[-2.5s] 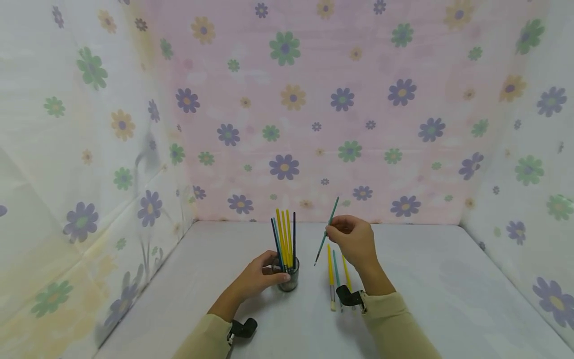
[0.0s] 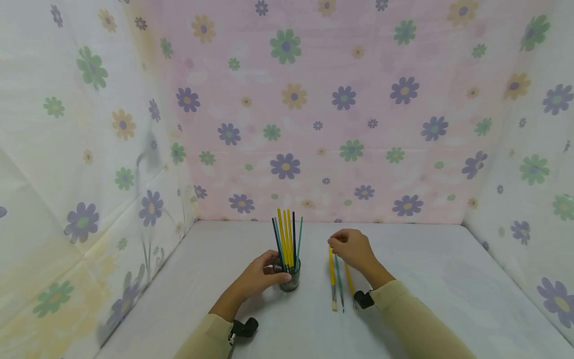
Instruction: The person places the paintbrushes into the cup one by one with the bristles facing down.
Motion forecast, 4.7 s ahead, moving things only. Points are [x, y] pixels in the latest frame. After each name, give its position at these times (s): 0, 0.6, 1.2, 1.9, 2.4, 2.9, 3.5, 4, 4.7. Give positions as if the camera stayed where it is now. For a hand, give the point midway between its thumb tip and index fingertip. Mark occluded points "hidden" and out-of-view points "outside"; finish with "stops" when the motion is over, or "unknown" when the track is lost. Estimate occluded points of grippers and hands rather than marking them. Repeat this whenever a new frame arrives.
slim yellow paintbrush: [350, 279] [350, 279] [350, 279] [350, 281] [350, 281] [351, 279] [351, 273] [347, 260] [333, 241]
right hand: [323, 241] [336, 250] [341, 260] [341, 267] [342, 268] [344, 262] [344, 254] [339, 241] [328, 226]

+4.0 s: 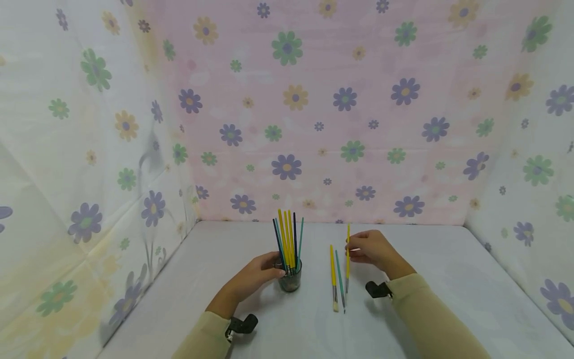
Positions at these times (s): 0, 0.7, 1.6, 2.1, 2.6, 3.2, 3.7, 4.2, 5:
slim yellow paintbrush: [348, 260] [334, 241] [314, 227] [306, 236] [303, 244] [302, 249] stops
right hand: [341, 242] [329, 227] [311, 215] [302, 225] [299, 233] [297, 240] [303, 236] [320, 239] [334, 257]

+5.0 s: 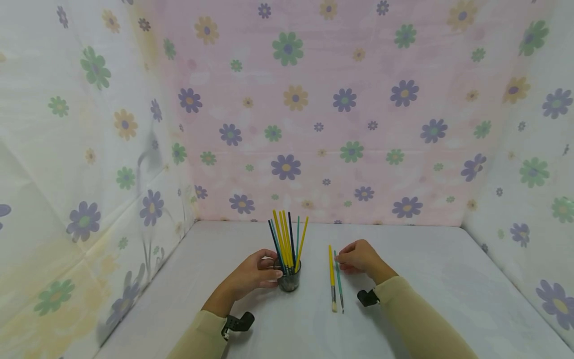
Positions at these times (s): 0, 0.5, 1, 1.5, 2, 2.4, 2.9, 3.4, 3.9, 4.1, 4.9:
teal paintbrush: [339, 281] [339, 281] [340, 281] [344, 281] [345, 282] [345, 282] [346, 278] [344, 269] [337, 251] [333, 244] [315, 228]
right hand: [333, 257] [332, 265] [334, 267] [339, 268] [337, 269] [338, 269] [340, 262] [337, 251] [331, 233] [328, 227] [313, 217]

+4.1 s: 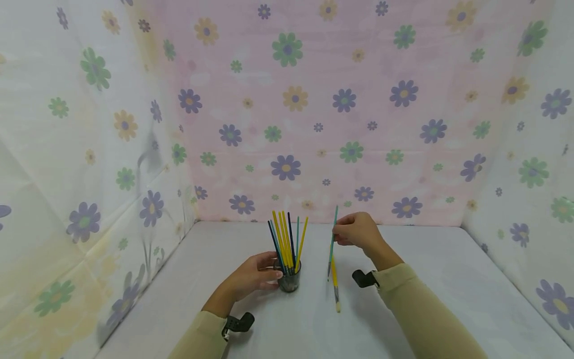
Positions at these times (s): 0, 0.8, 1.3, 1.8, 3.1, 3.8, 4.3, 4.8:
teal paintbrush: [333, 244] [315, 228] [305, 236] [301, 245] stops
right hand: [328, 227] [312, 217] [302, 226] [298, 235] [301, 233] [325, 235] [333, 248] [330, 261]

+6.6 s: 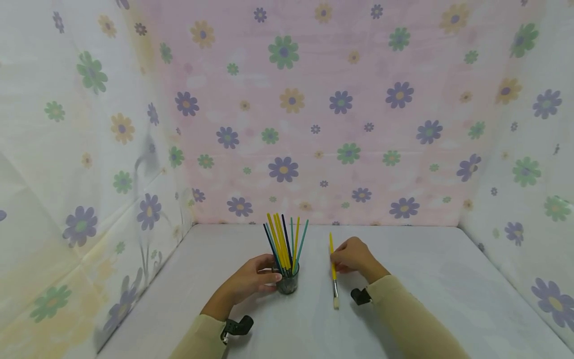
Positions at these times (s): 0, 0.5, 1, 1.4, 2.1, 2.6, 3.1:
wide yellow paintbrush: [334, 270] [331, 263] [327, 246] [317, 233] [306, 230] [302, 243] [299, 250]
right hand: [328, 259] [324, 247] [321, 232] [312, 224] [301, 223] [296, 239] [295, 247]

